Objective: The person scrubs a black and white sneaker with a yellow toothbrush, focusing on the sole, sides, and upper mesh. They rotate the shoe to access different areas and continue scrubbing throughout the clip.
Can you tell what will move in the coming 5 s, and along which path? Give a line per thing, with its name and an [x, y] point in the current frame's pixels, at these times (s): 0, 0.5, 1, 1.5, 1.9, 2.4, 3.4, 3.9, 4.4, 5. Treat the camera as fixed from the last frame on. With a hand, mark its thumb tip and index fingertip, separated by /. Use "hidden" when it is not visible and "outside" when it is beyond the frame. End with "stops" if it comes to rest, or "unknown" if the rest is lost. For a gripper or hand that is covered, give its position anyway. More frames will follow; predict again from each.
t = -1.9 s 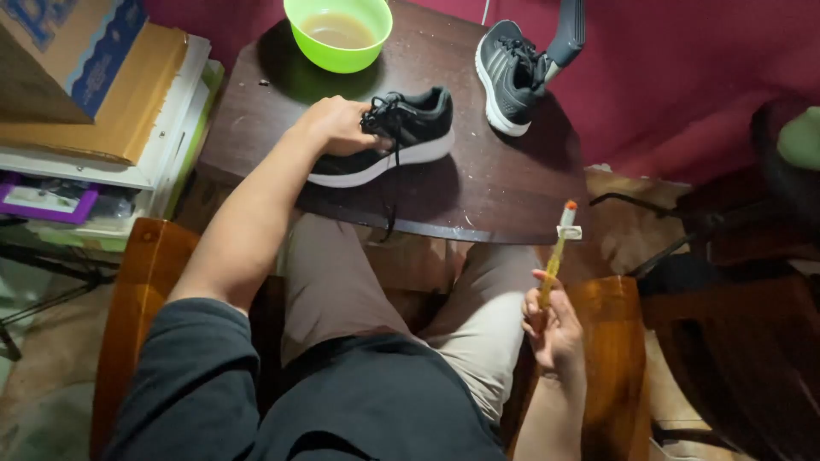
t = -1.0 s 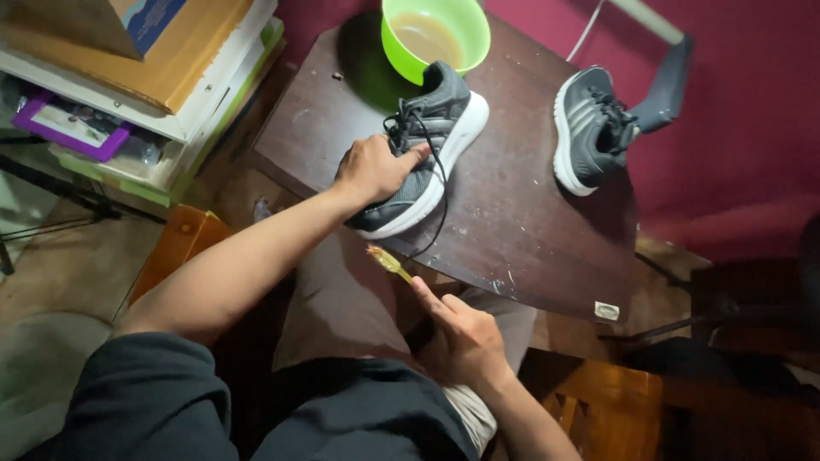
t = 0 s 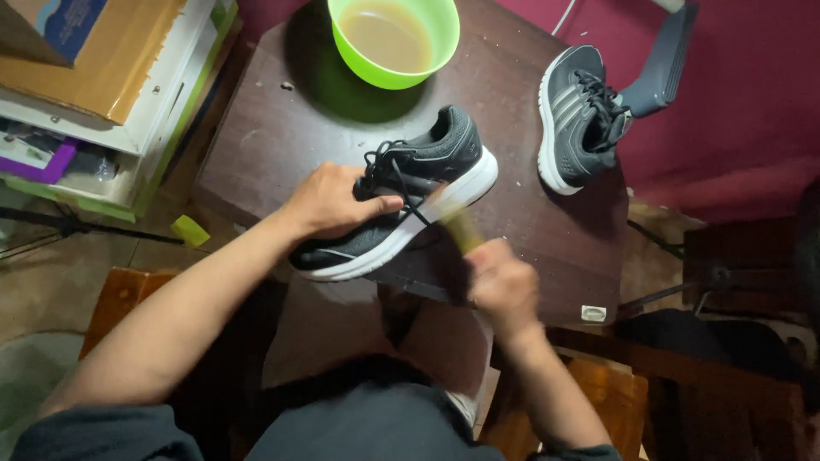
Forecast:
black and white sneaker: [404, 199] [403, 204] [401, 199] [397, 200] [456, 222] [475, 301] [467, 366] [463, 344] [416, 341] [340, 337]
yellow toothbrush: [459, 225] [434, 252] [533, 217] [539, 196] [587, 231] [586, 290] [538, 316] [475, 342] [459, 288] [435, 285]
left hand: [399, 198]/[367, 201] [400, 201]/[364, 208] [396, 197]/[361, 205] [393, 194]/[358, 207] [421, 241]/[411, 239] [472, 373]/[467, 229] [464, 428]/[453, 338] [432, 434]/[442, 367] [369, 443]/[360, 370] [266, 348]/[282, 348]
right hand: [475, 255]/[474, 264] [452, 280]/[449, 290] [550, 253]/[535, 257] [548, 222]/[543, 230] [502, 302]/[540, 243] [486, 369]/[507, 253] [572, 341]/[563, 355] [510, 369]/[507, 378] [476, 317]/[466, 325] [447, 317]/[441, 323]

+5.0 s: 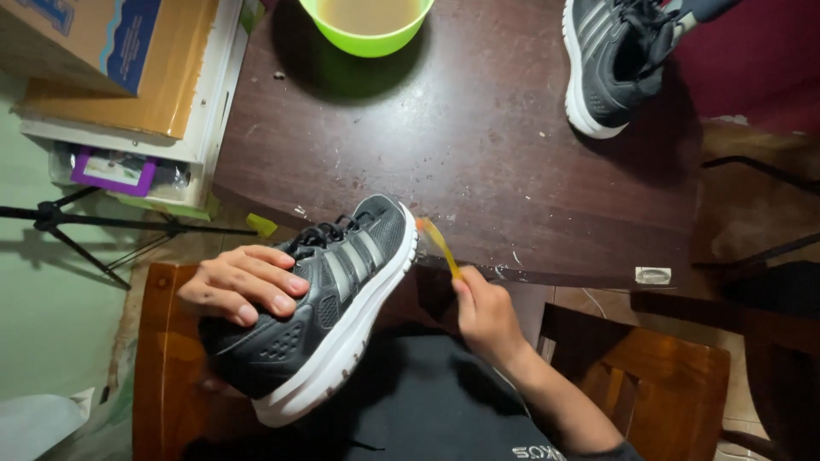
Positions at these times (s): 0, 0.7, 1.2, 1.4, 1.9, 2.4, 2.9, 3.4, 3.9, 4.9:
black and white sneaker: [320, 310] [311, 307] [311, 304] [302, 307] [282, 299] [278, 299] [265, 292] [275, 301] [267, 292] [268, 287]
yellow toothbrush: [445, 252] [444, 249] [455, 251] [434, 252] [430, 250] [423, 235] [421, 234] [424, 253] [429, 244] [420, 277]
left hand: [248, 323]/[258, 322] [191, 373]/[240, 315] [184, 376]/[243, 316] [175, 368]/[236, 317] [138, 347]/[204, 304] [139, 335]/[198, 312] [123, 325]/[178, 295] [136, 340]/[204, 313] [126, 326]/[183, 292] [127, 321]/[181, 286]
right hand: [458, 284]/[455, 291] [458, 282]/[460, 283] [474, 288]/[471, 296] [453, 285]/[454, 291] [448, 282]/[452, 290] [439, 268]/[447, 280] [438, 265]/[448, 283] [448, 286]/[448, 292] [445, 278]/[450, 285] [440, 305]/[441, 309]

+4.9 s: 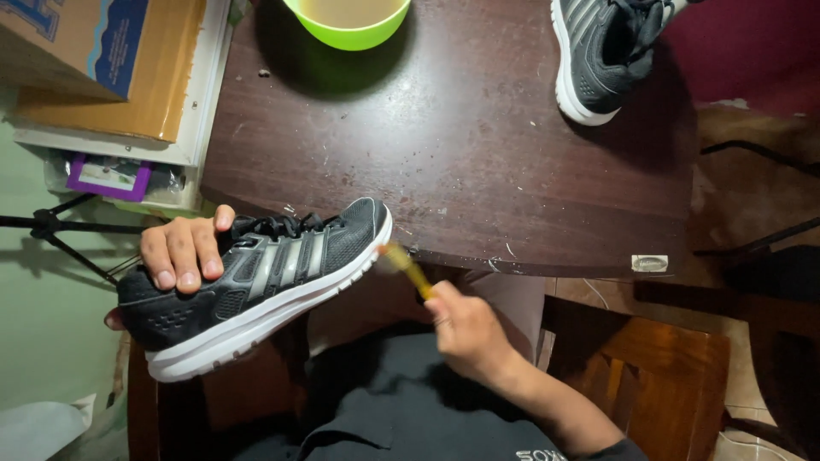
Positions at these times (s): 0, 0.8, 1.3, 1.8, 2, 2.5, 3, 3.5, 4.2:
black and white sneaker: [256, 288] [286, 308] [292, 312] [296, 317] [289, 319] [283, 324] [271, 268] [313, 257] [382, 191]
yellow toothbrush: [413, 274] [408, 282] [406, 279] [394, 266] [392, 258] [389, 326] [432, 222] [521, 265] [542, 258]
left hand: [113, 325]/[166, 289] [143, 362]/[232, 325] [160, 377]/[245, 338] [160, 386]/[253, 345] [148, 372]/[242, 336] [191, 352]/[232, 352] [147, 311]/[208, 226] [297, 283]/[269, 204] [267, 214]/[284, 225]
right hand: [433, 302]/[434, 305] [440, 317]/[435, 321] [441, 314]/[438, 316] [427, 301]/[432, 307] [417, 290]/[425, 297] [411, 353]/[413, 349] [446, 251]/[457, 263] [517, 306]/[504, 317] [525, 299]/[507, 290]

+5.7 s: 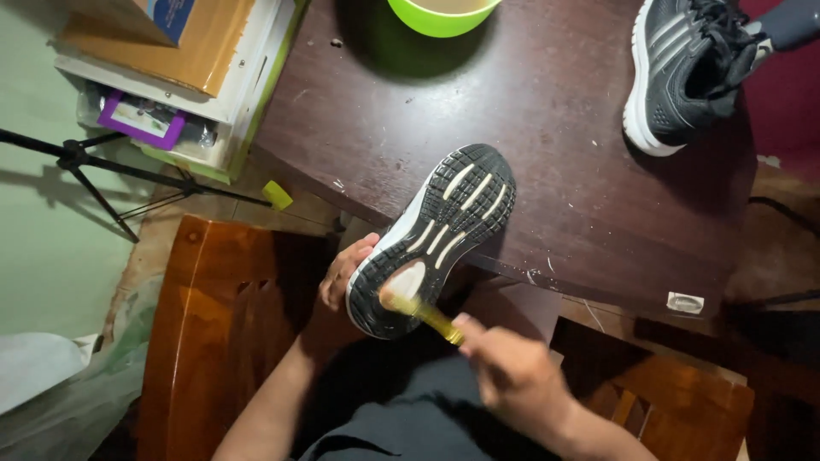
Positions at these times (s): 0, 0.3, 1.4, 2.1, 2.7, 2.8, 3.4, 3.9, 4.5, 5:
black and white sneaker: [430, 241] [432, 243] [421, 237] [453, 254] [458, 252] [459, 256] [451, 253] [452, 256] stops
yellow toothbrush: [428, 316] [438, 308] [538, 207] [553, 229] [514, 245] [469, 287] [489, 293] [510, 286] [503, 286] [484, 302]
left hand: [394, 294]/[366, 254] [402, 301]/[366, 258] [407, 300]/[359, 229] [417, 314]/[394, 230] [418, 308]/[398, 237] [424, 315]/[403, 240] [423, 314]/[392, 235] [422, 311]/[396, 237] [424, 311]/[399, 243] [427, 313]/[398, 249]
right hand: [482, 338]/[468, 322] [492, 342]/[470, 339] [557, 253]/[552, 217] [592, 289]/[578, 245] [533, 294]/[526, 275] [501, 321]/[497, 317] [517, 335]/[508, 329] [542, 333]/[541, 317] [534, 332]/[528, 327] [513, 349]/[515, 336]

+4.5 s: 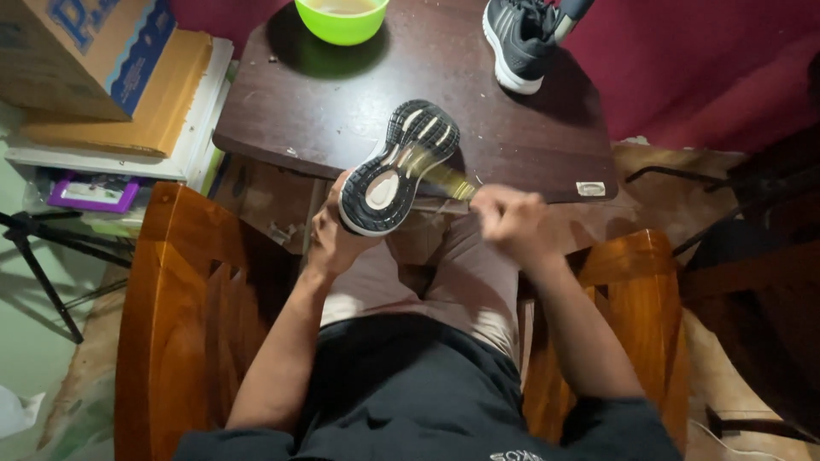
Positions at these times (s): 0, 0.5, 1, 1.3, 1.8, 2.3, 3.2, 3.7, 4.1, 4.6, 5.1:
black and white sneaker: [398, 168] [398, 169] [401, 170] [399, 173] [390, 167] [381, 160] [367, 165] [374, 158] [372, 166] [362, 168] [375, 175]
yellow toothbrush: [442, 177] [432, 197] [422, 211] [404, 244] [419, 207] [414, 212] [437, 155] [444, 149] [459, 170] [412, 187] [416, 163]
left hand: [387, 226]/[352, 169] [390, 227]/[351, 170] [393, 229]/[353, 176] [393, 229]/[354, 179] [383, 223]/[350, 176] [383, 219]/[345, 183] [366, 210]/[323, 188] [375, 202]/[316, 191] [371, 214]/[319, 198] [358, 225]/[319, 197] [366, 237]/[322, 177]
right hand: [478, 206]/[473, 209] [466, 226]/[466, 221] [446, 253]/[447, 247] [434, 274]/[431, 266] [447, 234]/[443, 232] [447, 239]/[439, 237] [447, 195]/[444, 189] [453, 195]/[452, 186] [465, 203]/[461, 197] [453, 203]/[448, 199] [449, 181]/[440, 180]

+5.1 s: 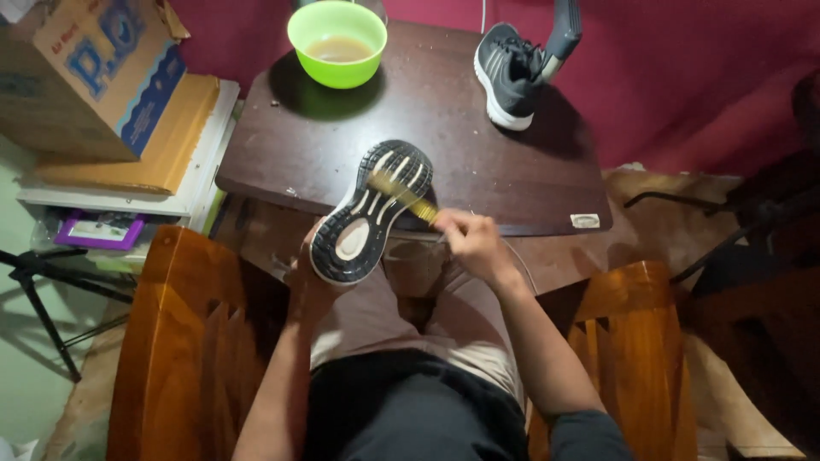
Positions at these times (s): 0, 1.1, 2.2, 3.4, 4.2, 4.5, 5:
black and white sneaker: [370, 211] [383, 214] [392, 221] stops
yellow toothbrush: [410, 200] [420, 178] [416, 178] [431, 179] [420, 213] [427, 180] [430, 183]
left hand: [362, 271]/[319, 215] [375, 277]/[339, 225] [389, 283]/[357, 237] [394, 284]/[365, 240] [387, 283]/[357, 241] stops
right hand: [443, 216]/[434, 216] [433, 206]/[440, 224] [427, 214]/[431, 221] [438, 224]/[447, 229] [435, 258]/[436, 258] [437, 218]/[437, 226] [439, 224]/[446, 224]

